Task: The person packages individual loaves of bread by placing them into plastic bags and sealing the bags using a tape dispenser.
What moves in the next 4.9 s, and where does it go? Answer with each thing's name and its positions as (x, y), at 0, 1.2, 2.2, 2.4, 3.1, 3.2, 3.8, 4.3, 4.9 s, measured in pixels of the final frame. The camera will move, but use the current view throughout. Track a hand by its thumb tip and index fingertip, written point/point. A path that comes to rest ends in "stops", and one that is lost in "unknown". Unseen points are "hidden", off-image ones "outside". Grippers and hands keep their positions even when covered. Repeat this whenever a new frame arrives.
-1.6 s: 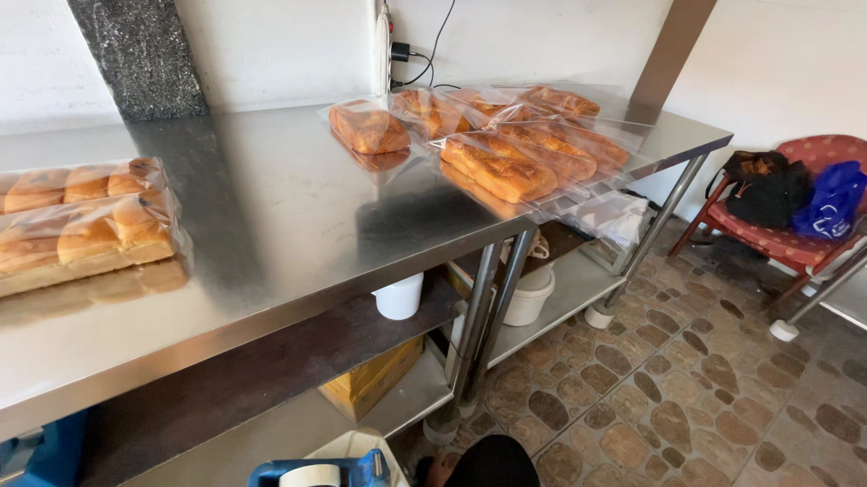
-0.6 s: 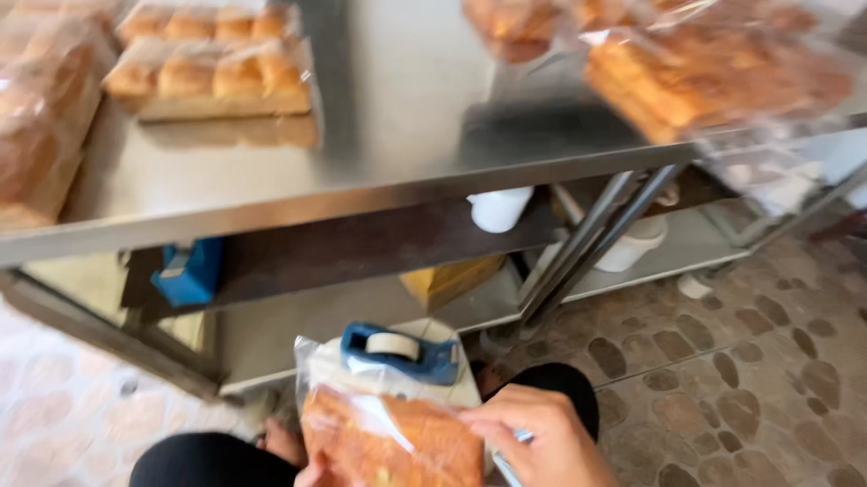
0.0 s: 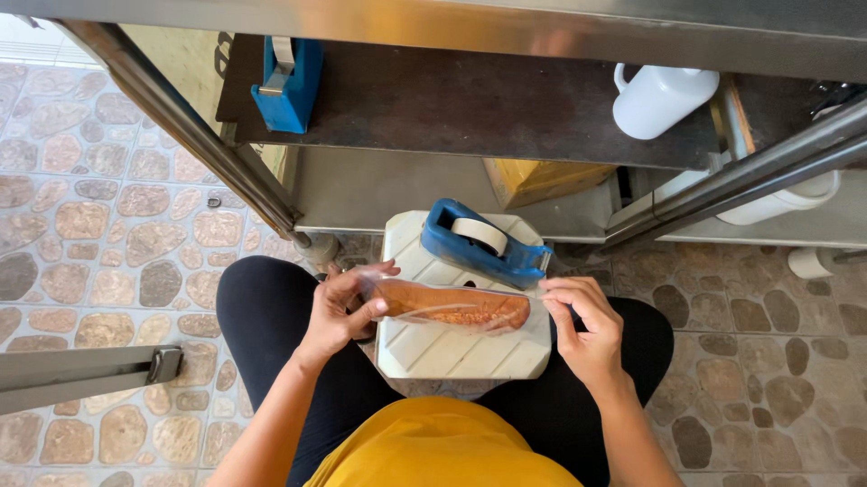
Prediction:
left hand: (399, 305)/(394, 280) (382, 323)/(376, 332) (449, 383)/(455, 335) (460, 385)/(464, 330) (473, 387)/(473, 320) (474, 386)/(473, 320) (474, 385)/(473, 323) (469, 387)/(471, 329) (381, 301)/(385, 311)
right hand: (548, 292)/(542, 299) (519, 350)/(529, 347) (549, 302)/(562, 293) (529, 250)/(535, 240) (555, 276)/(558, 276) (551, 274)/(554, 267) (476, 301)/(490, 301) (458, 321)/(484, 308) (493, 313)/(506, 304)

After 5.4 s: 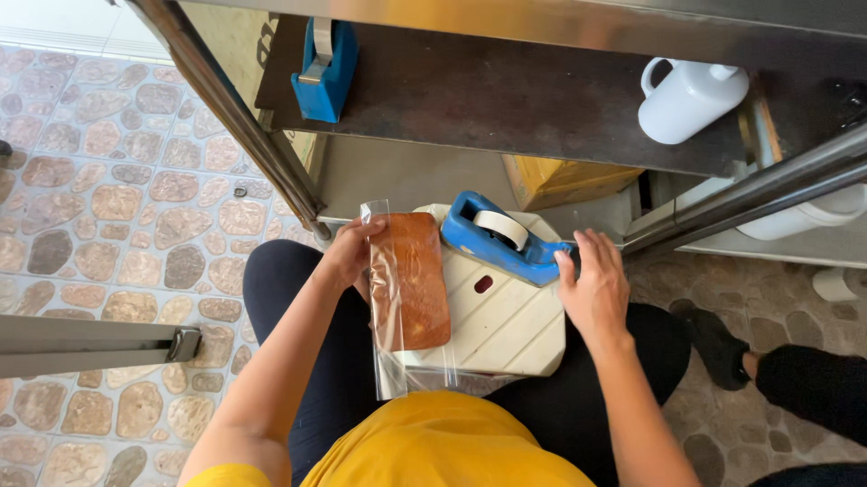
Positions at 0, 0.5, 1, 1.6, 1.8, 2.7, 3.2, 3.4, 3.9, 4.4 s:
bagged flat brown loaf: (409, 280) (407, 282) (444, 287) (478, 307) (475, 307) (423, 258) (446, 325) (435, 315) (487, 275) (515, 291)
left hand: (387, 220)/(385, 219) (378, 222)/(375, 218) (441, 236)/(437, 210) (480, 294)/(489, 229) (476, 312)/(487, 220) (380, 197)/(365, 187) (429, 339)/(439, 291) (431, 324)/(429, 288) (478, 301)/(477, 282) (494, 306)/(509, 258)
right hand: (554, 255)/(562, 241) (573, 252)/(576, 254) (602, 252)/(618, 256) (490, 285)/(508, 240) (482, 266)/(501, 239) (452, 293)/(447, 266) (513, 289)/(481, 343) (540, 279)/(590, 240) (604, 241)/(584, 206) (649, 288)/(620, 217)

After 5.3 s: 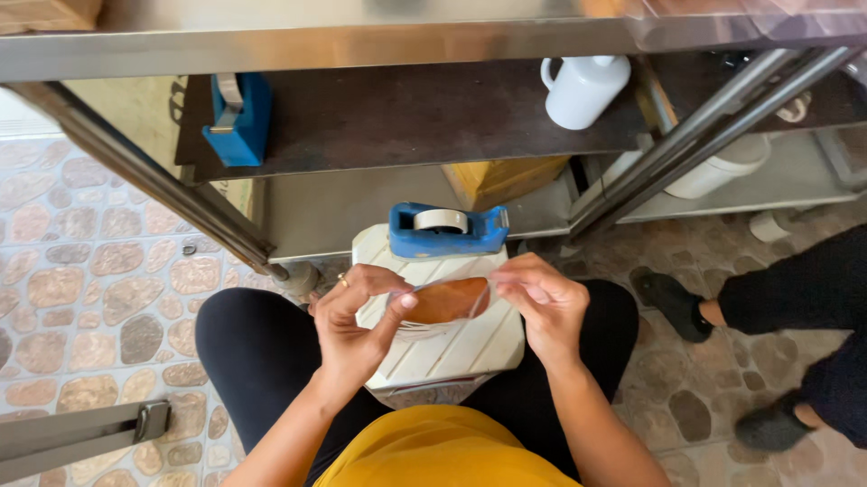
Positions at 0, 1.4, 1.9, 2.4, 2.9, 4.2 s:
bagged flat brown loaf: (444, 302) (400, 355) (390, 329) (392, 324) (402, 314) (397, 285)
blue tape dispenser with white roll: (447, 230) (447, 230) (447, 230) (453, 238) (467, 236) (457, 215)
left hand: (415, 295)/(410, 294) (374, 415)/(361, 428) (359, 387)/(350, 403) (360, 375)/(351, 397) (372, 363)/(361, 382) (380, 341)/(365, 352)
right hand: (495, 284)/(498, 277) (458, 391)/(465, 396) (458, 340)/(461, 342) (491, 237)/(500, 226) (491, 269)/(522, 237) (494, 218)/(495, 214)

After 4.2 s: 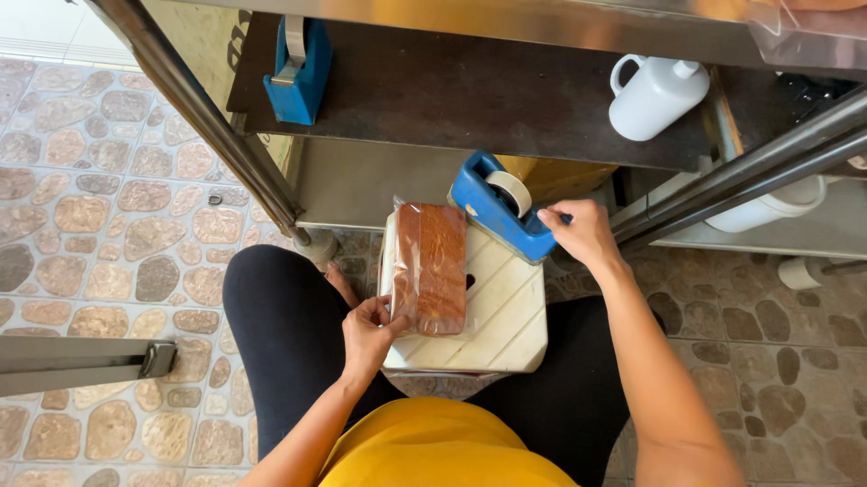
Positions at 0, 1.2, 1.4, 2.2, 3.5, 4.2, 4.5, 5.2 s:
bagged flat brown loaf: (429, 268) (428, 268) (426, 265) (414, 263) (394, 259) (401, 261) (401, 263) (406, 303)
left hand: (404, 320)/(387, 328) (405, 315)/(389, 323) (405, 313)/(389, 324) (353, 284)/(336, 290) (405, 319)/(381, 305) (415, 311)/(395, 308) (401, 304)/(392, 302) (363, 333)/(362, 320)
right hand: (541, 217)/(542, 213) (471, 294)/(486, 289) (423, 316)/(441, 313) (549, 221)/(572, 210) (577, 250)/(587, 258) (417, 325)/(424, 325) (411, 328)/(421, 313) (561, 223)/(561, 220)

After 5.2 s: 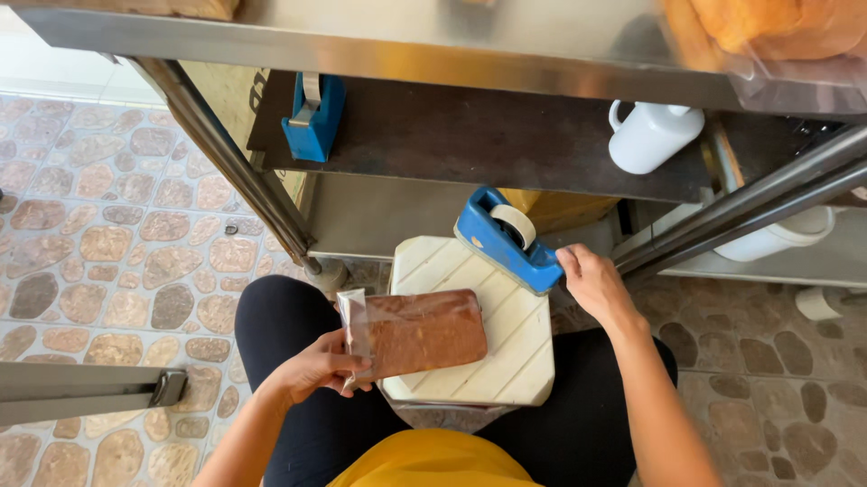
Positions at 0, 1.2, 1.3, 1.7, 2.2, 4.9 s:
bagged flat brown loaf: (413, 334) (422, 324) (428, 322) (434, 333) (459, 336) outside
left hand: (371, 365)/(371, 351) (389, 269)/(377, 291) (399, 271)/(387, 293) (420, 281)/(403, 301) (444, 348)/(426, 318) unknown
right hand: (564, 256)/(565, 253) (545, 258)/(552, 261) (490, 275)/(495, 279) (426, 301)/(432, 289) (441, 343)/(443, 278) outside

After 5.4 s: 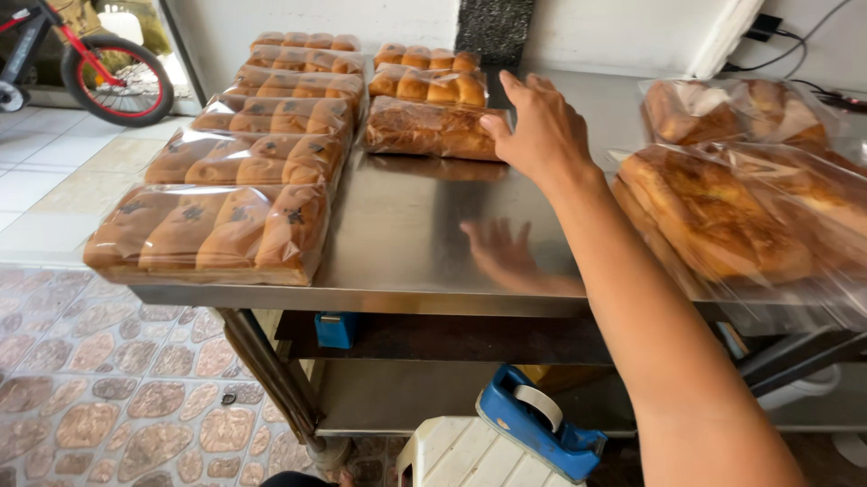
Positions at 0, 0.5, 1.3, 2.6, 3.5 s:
bagged golden loaf: (713, 212) (618, 202) (451, 486) outside outside
right hand: (488, 118)/(507, 73) (615, 283)/(641, 234) outside outside outside

